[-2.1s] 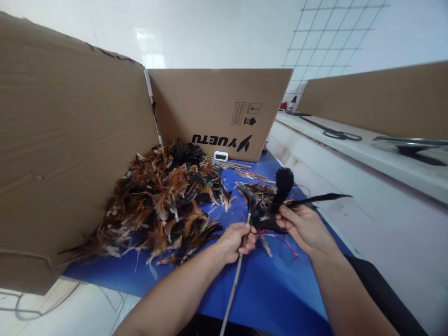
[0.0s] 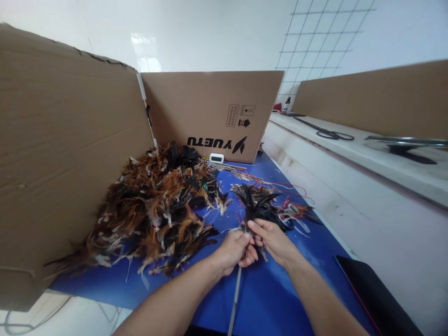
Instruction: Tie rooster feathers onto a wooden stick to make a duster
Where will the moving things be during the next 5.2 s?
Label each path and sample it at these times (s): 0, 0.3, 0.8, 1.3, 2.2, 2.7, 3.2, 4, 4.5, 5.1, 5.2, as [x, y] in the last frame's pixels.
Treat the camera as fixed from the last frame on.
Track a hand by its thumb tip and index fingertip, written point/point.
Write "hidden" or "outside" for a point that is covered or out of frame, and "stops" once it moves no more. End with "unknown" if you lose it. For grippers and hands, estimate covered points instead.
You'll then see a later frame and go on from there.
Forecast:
wooden stick with black feathers at its tip: [240, 267] [242, 268] [245, 264] [240, 269] [234, 258] [235, 259] [235, 260] [232, 261] [233, 266] [234, 262] [235, 263]
tuft of long curved black feathers: [251, 205] [251, 206] [254, 205] [256, 204] [233, 198] hidden hidden hidden hidden hidden hidden
tuft of narrow black feathers: hidden hidden hidden hidden hidden hidden hidden [233, 184] [251, 215] [258, 206] [261, 207]
left hand: [255, 228]/[256, 243] [257, 232]/[257, 246] [253, 229]/[263, 241] [255, 232]/[259, 240] [239, 225]/[240, 227] unknown
right hand: [248, 222]/[252, 233] [248, 223]/[254, 234] [252, 222]/[250, 229] [252, 223]/[250, 228] [254, 211]/[255, 208] [181, 211]/[178, 211] [185, 201]/[186, 201] [236, 186]/[234, 185] [261, 218]/[256, 224] [260, 230]/[259, 226] [250, 228]/[250, 227]

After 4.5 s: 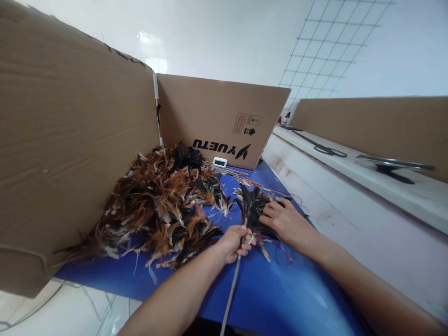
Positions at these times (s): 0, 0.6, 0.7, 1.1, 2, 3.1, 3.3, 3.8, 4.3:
tuft of narrow black feathers: [258, 217] [265, 208] [267, 209] [292, 196] [264, 204] [259, 203] [258, 204] [257, 203] [254, 205]
left hand: [249, 224]/[249, 232] [249, 218]/[242, 227] [251, 219]/[244, 228] [255, 223]/[253, 232] [256, 225]/[255, 235] [258, 226]/[254, 236] [258, 227]/[254, 236] [250, 224]/[255, 235] [249, 227]/[250, 237]
right hand: [267, 220]/[262, 225] [267, 230]/[265, 227] [257, 229]/[256, 228] [270, 208]/[271, 216] [253, 219]/[257, 229] [251, 219]/[246, 225] [250, 220]/[245, 224] [249, 220]/[245, 226] [246, 221]/[247, 231]

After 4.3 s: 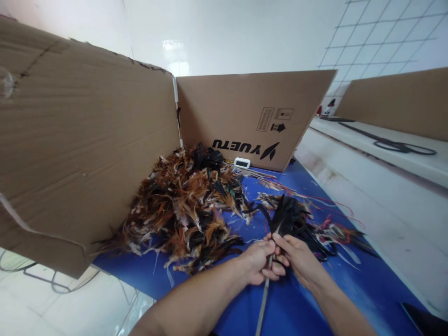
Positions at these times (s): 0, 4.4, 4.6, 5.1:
left hand: [276, 240]/[278, 253] [284, 247]/[285, 257] [283, 246]/[277, 254] [277, 241]/[276, 250]
right hand: [272, 233]/[274, 245] [206, 221]/[207, 224] [212, 203]/[212, 206] [232, 179]/[226, 183]

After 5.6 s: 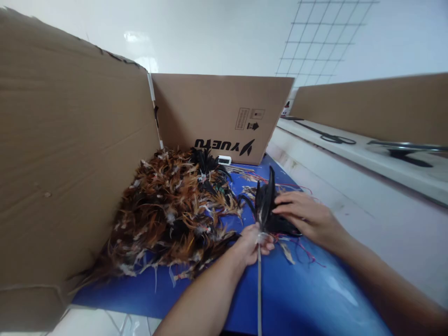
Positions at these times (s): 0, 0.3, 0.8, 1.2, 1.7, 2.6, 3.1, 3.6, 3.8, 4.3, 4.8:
wooden stick with black feathers at its tip: [260, 263] [258, 267] [264, 269] [268, 272] [266, 270] [270, 272] [270, 271] [273, 269] [274, 270] stops
tuft of broad black feathers: [265, 205] [269, 210] [268, 206] [295, 210] [283, 205] [282, 207] [271, 203] [273, 201] [272, 200] [271, 201] [284, 202]
left hand: [263, 221]/[265, 230] [262, 221]/[263, 230] [266, 221]/[263, 232] [277, 229]/[278, 240] [280, 234]/[272, 240] [274, 224]/[274, 241] [277, 225]/[273, 241] [275, 223]/[274, 239] [275, 224]/[275, 240] [275, 225]/[274, 240] [276, 227]/[285, 239]
right hand: [283, 212]/[274, 214] [289, 227]/[276, 226] [269, 234]/[269, 236] [281, 225]/[281, 233] [275, 219]/[278, 225] [273, 225]/[273, 226] [267, 224]/[279, 229] [270, 221]/[274, 235] [270, 221]/[275, 234] [271, 221]/[274, 233] [278, 222]/[280, 234]

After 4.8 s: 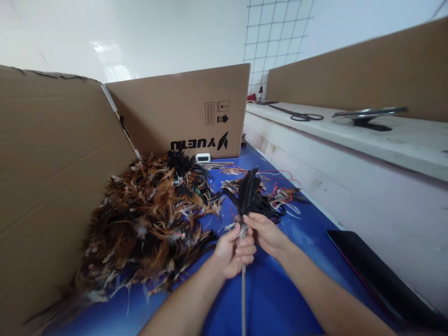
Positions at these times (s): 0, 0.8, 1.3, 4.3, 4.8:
left hand: [241, 222]/[251, 233] [241, 220]/[243, 234] [244, 223]/[246, 233] [247, 232]/[241, 238] unknown
right hand: [243, 217]/[248, 228] [239, 217]/[244, 229] [239, 217]/[247, 230] [178, 219]/[171, 221] [167, 240]/[168, 241]

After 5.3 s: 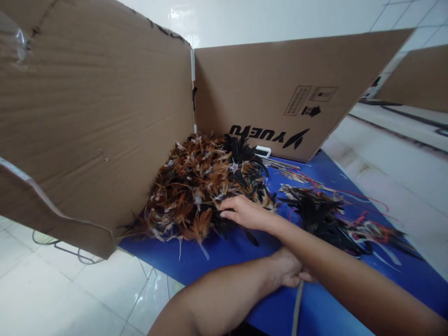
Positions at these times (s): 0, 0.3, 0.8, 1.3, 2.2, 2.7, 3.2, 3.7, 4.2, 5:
wooden stick with black feathers at its tip: [301, 285] [301, 283] [298, 281] [299, 282] [302, 283] [306, 287] [307, 286] [310, 287] [307, 287] [306, 287]
tuft of black feathers with pale down: [218, 217] [228, 195] [271, 195] [335, 238] [320, 229] [342, 237] [380, 238] [365, 233] [360, 236] [339, 223]
left hand: [320, 251]/[311, 255] [320, 251]/[309, 252] [307, 238]/[310, 249] [315, 240]/[323, 250] [319, 242]/[322, 255] [327, 242]/[319, 255] [327, 241]/[320, 254] [333, 244]/[324, 257] [330, 242]/[322, 257] [330, 243]/[322, 260]
right hand: [222, 214]/[220, 217] [235, 193]/[233, 195] [270, 186]/[271, 188] [335, 226]/[343, 231] [312, 251]/[320, 261] [329, 252]/[329, 256] [357, 242]/[350, 243] [346, 241]/[338, 245] [340, 244]/[330, 247] [316, 231]/[328, 246]

